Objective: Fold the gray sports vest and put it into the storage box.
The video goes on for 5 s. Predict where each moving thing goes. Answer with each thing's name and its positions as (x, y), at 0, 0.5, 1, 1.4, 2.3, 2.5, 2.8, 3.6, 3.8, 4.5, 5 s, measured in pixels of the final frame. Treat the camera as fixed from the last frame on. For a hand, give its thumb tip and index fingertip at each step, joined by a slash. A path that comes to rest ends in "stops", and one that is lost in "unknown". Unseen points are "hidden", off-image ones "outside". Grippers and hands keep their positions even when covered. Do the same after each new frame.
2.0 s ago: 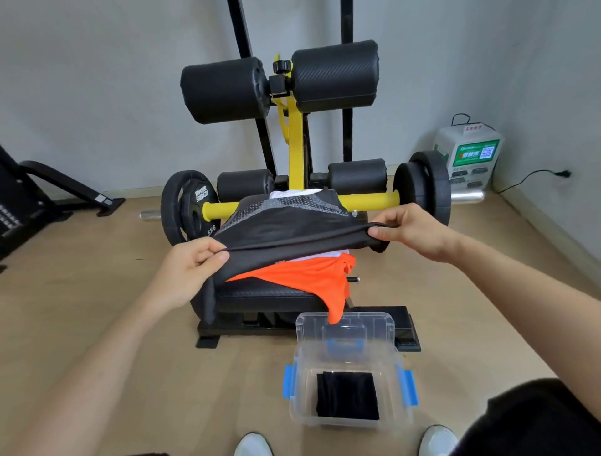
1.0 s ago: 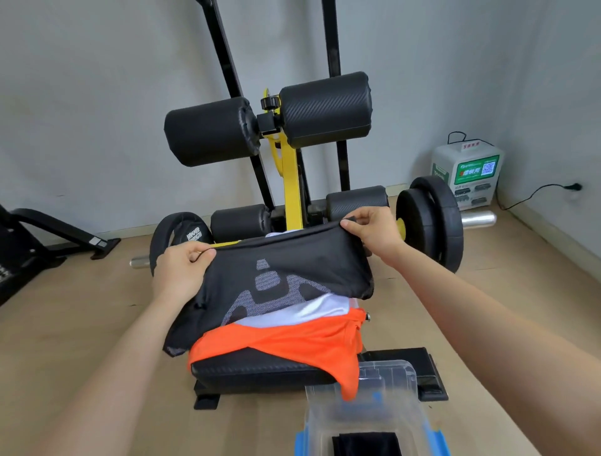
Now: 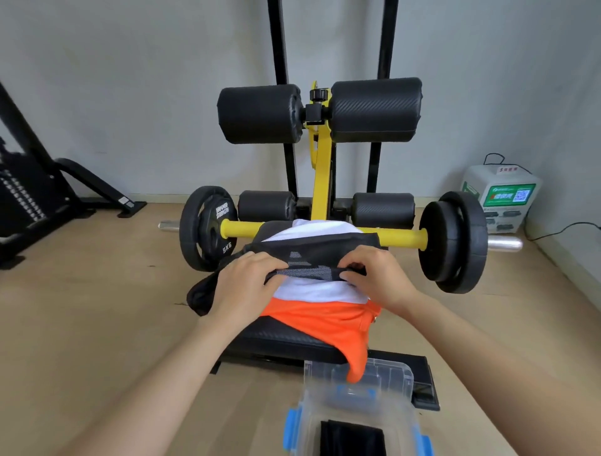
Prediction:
dark gray patterned sports vest: (302, 258) (299, 278) (290, 276) (284, 279) (289, 278) (290, 270) (286, 285) (288, 286) (291, 284) (303, 274) (311, 269)
left hand: (279, 273)/(283, 265) (270, 312)/(273, 278) (264, 312)/(255, 291) (205, 262)/(209, 270) (239, 333)/(243, 311) (219, 302)/(229, 293) (207, 311)/(211, 307) (204, 305)/(197, 273) (206, 300)/(200, 258) (229, 285)/(235, 233) (282, 249)/(290, 216)
right hand: (345, 274)/(340, 269) (306, 301)/(300, 277) (288, 309)/(284, 286) (290, 308)/(287, 281) (331, 297)/(323, 282) (331, 287)/(327, 288) (310, 303)/(309, 293) (247, 349)/(235, 316) (241, 332)/(231, 300) (253, 283)/(244, 268) (340, 266)/(321, 231)

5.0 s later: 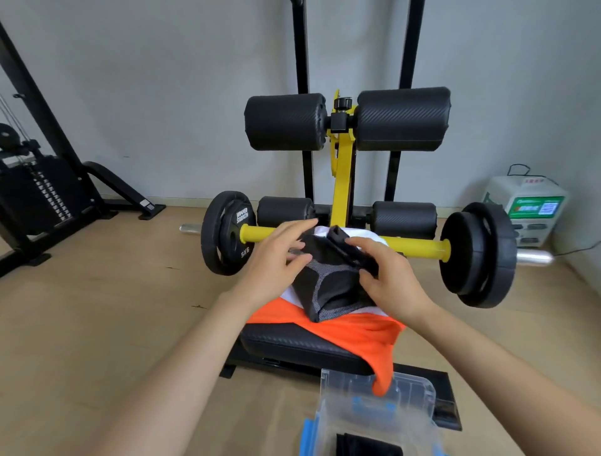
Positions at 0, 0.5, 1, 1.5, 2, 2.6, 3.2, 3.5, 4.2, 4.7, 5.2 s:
dark gray patterned sports vest: (338, 277) (347, 282) (333, 255) (347, 275) (334, 277) (329, 277) (340, 278) (344, 273) (345, 288) (349, 292) (348, 294)
left hand: (309, 256)/(319, 223) (321, 281)/(307, 270) (285, 237)/(280, 220) (332, 287)/(329, 268) (295, 304)/(306, 288) (280, 303)/(298, 284) (327, 279)/(316, 273) (317, 274)/(309, 244) (323, 297)/(339, 279) (343, 320)/(360, 305) (344, 292)/(302, 309)
right hand: (368, 275)/(349, 239) (366, 283)/(355, 260) (351, 246)/(342, 225) (386, 278)/(380, 259) (392, 298)/(360, 278) (370, 324)/(343, 292) (370, 332)/(343, 296) (376, 324)/(350, 287) (372, 313)/(361, 283) (382, 315)/(355, 278) (363, 305)/(356, 292)

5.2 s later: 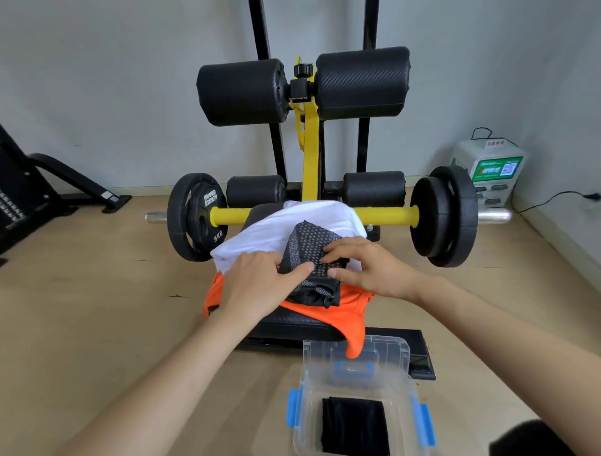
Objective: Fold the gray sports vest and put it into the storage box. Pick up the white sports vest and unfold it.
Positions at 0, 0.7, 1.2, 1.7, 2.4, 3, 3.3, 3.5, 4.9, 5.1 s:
dark gray patterned sports vest: (313, 263) (356, 275) (407, 396) (386, 413) (359, 428) (362, 423) stops
white sports vest: (282, 230) (282, 230) (282, 230) (282, 230) (282, 230) (282, 230) (282, 230) (297, 234) (363, 239) (378, 249)
left hand: (310, 262)/(270, 283) (343, 289)/(343, 256) (393, 409)/(381, 366) (366, 424)/(354, 392) (336, 417)/(337, 402) (359, 421)/(371, 415) (339, 302)/(345, 294) (324, 273)/(318, 257) (330, 255)/(324, 265) (342, 220)/(344, 232)
right hand: (332, 273)/(324, 261) (375, 279)/(364, 234) (433, 384)/(422, 363) (406, 405)/(408, 387) (388, 436)/(381, 419) (411, 382)/(402, 374) (381, 297)/(386, 297) (366, 272)/(368, 265) (454, 220)/(445, 224) (457, 224)/(443, 212)

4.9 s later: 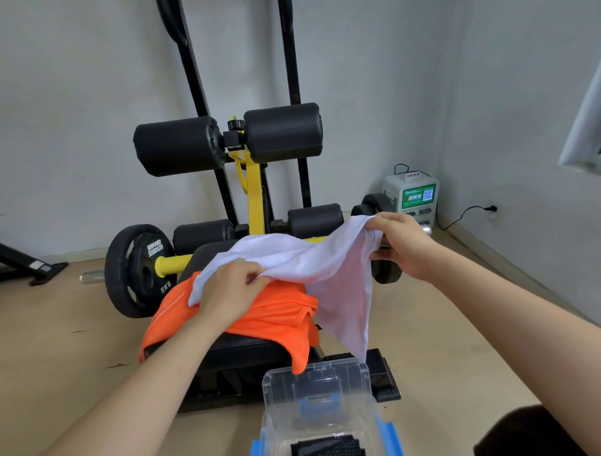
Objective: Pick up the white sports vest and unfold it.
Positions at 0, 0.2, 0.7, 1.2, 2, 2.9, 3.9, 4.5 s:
white sports vest: (305, 263) (319, 270) (341, 267) (377, 312) (329, 319) (320, 310) (312, 312) (241, 325)
left hand: (267, 275)/(263, 286) (270, 238)/(273, 249) (349, 251)/(345, 246) (327, 235)/(331, 242) (308, 233)/(317, 244) (278, 218)/(287, 216) (205, 224)/(214, 229) (69, 183)/(67, 207)
right hand: (365, 227)/(360, 233) (366, 229)/(355, 221) (354, 203)/(364, 220) (395, 248)/(409, 260) (330, 253)/(336, 253) (349, 352)/(349, 322) (402, 182)/(411, 193) (299, 148)/(303, 154)

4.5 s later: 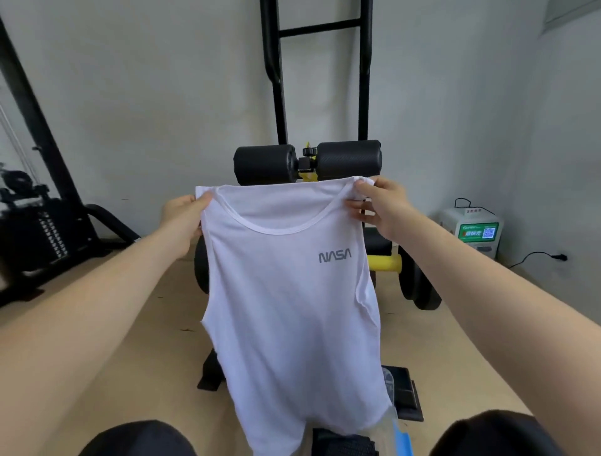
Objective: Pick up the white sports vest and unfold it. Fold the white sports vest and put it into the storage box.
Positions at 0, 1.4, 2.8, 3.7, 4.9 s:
white sports vest: (293, 306) (289, 289) (300, 297) (293, 285) (298, 283)
left hand: (211, 190)/(208, 204) (231, 221)/(234, 221) (324, 320)/(327, 302) (347, 304)/(346, 304) (285, 263)/(278, 272)
right hand: (356, 183)/(358, 187) (323, 215)/(326, 215) (363, 341)/(367, 330) (367, 304)/(355, 279) (368, 259)/(366, 267)

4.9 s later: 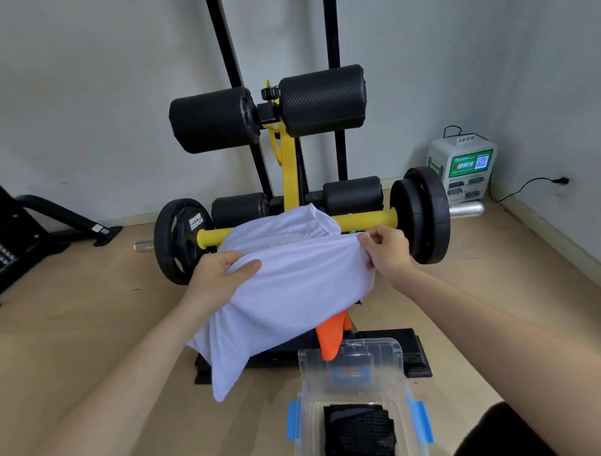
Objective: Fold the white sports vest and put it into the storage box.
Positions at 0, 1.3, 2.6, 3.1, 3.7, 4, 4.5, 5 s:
white sports vest: (282, 282) (255, 277) (254, 270) (250, 273) (267, 264) (269, 260) (264, 256) (261, 266)
left hand: (259, 263)/(253, 278) (199, 329)/(178, 340) (197, 347)/(185, 338) (160, 340)/(163, 335) (211, 318)/(210, 323) (198, 305)/(203, 306) (181, 286)/(183, 285) (157, 276)/(159, 271)
right hand: (365, 234)/(364, 243) (234, 268)/(226, 260) (251, 314)/(248, 303) (263, 303)/(256, 293) (340, 289)/(327, 276) (349, 276)/(343, 276) (338, 243)/(335, 248) (353, 226)/(348, 224)

